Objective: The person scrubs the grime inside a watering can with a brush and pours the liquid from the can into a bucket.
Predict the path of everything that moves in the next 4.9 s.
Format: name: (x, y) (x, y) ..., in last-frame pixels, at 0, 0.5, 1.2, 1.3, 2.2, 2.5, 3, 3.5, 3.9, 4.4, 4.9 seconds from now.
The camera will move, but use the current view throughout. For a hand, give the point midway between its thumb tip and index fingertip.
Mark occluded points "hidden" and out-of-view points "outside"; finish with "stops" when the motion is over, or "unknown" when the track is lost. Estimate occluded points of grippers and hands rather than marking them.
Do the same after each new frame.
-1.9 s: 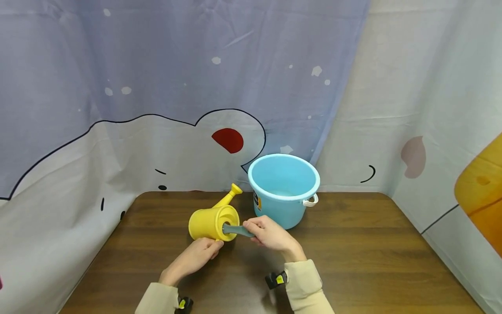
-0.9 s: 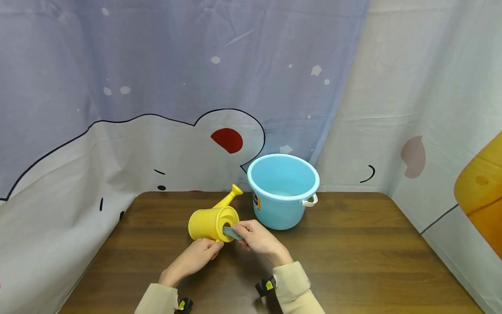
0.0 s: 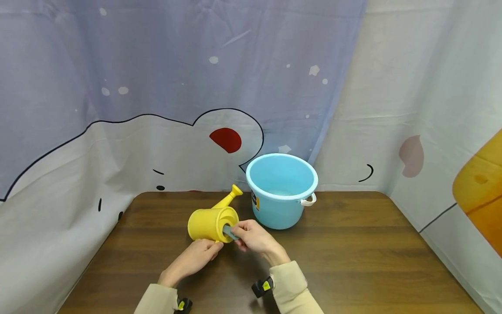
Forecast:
right hand: (233, 234) (237, 234) (234, 230) (232, 230) (240, 231) (235, 230) (238, 230) (240, 232) (238, 229) (230, 235) (235, 223)

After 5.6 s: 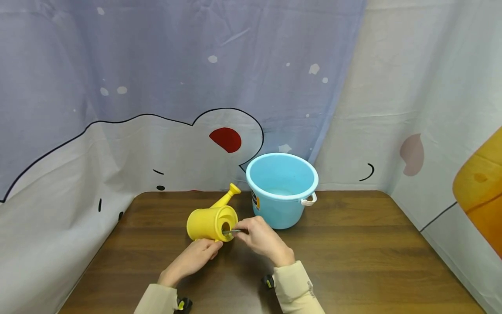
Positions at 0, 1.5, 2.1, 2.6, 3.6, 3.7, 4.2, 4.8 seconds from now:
gray-green plastic fork (used as brush): (231, 231) (225, 223) (225, 224) (223, 224) (225, 223) stops

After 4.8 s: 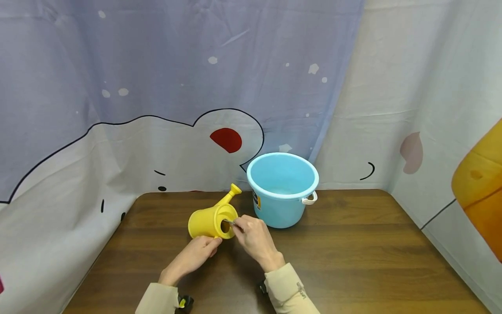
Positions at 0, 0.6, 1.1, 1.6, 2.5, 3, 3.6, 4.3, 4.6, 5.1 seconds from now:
yellow watering can: (212, 222) (209, 221) (208, 220) (208, 220) (208, 220) (208, 220) (206, 218) stops
gray-green plastic fork (used as brush): (228, 222) (226, 220) (228, 224) (229, 224) (235, 219) (239, 216) (251, 205) (251, 211) (247, 216) (237, 218)
left hand: (217, 245) (215, 243) (215, 242) (214, 242) (214, 242) (215, 242) (212, 239) (206, 233) stops
right hand: (234, 226) (235, 228) (232, 229) (233, 228) (245, 220) (253, 214) (264, 207) (255, 215) (247, 218) (245, 231)

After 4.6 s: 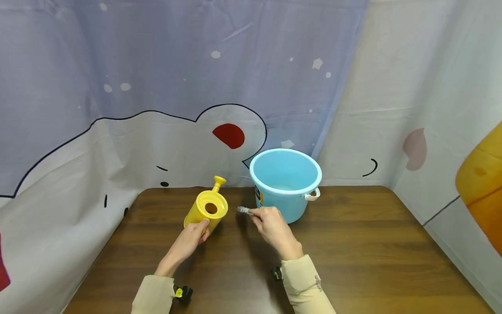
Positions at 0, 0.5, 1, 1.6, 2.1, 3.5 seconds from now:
yellow watering can: (206, 212) (205, 212) (205, 211) (203, 210) (202, 210) (207, 201)
gray-green plastic fork (used as brush): (249, 212) (239, 215) stops
right hand: (250, 214) (247, 227) (247, 227) (245, 229) (259, 208) (318, 168)

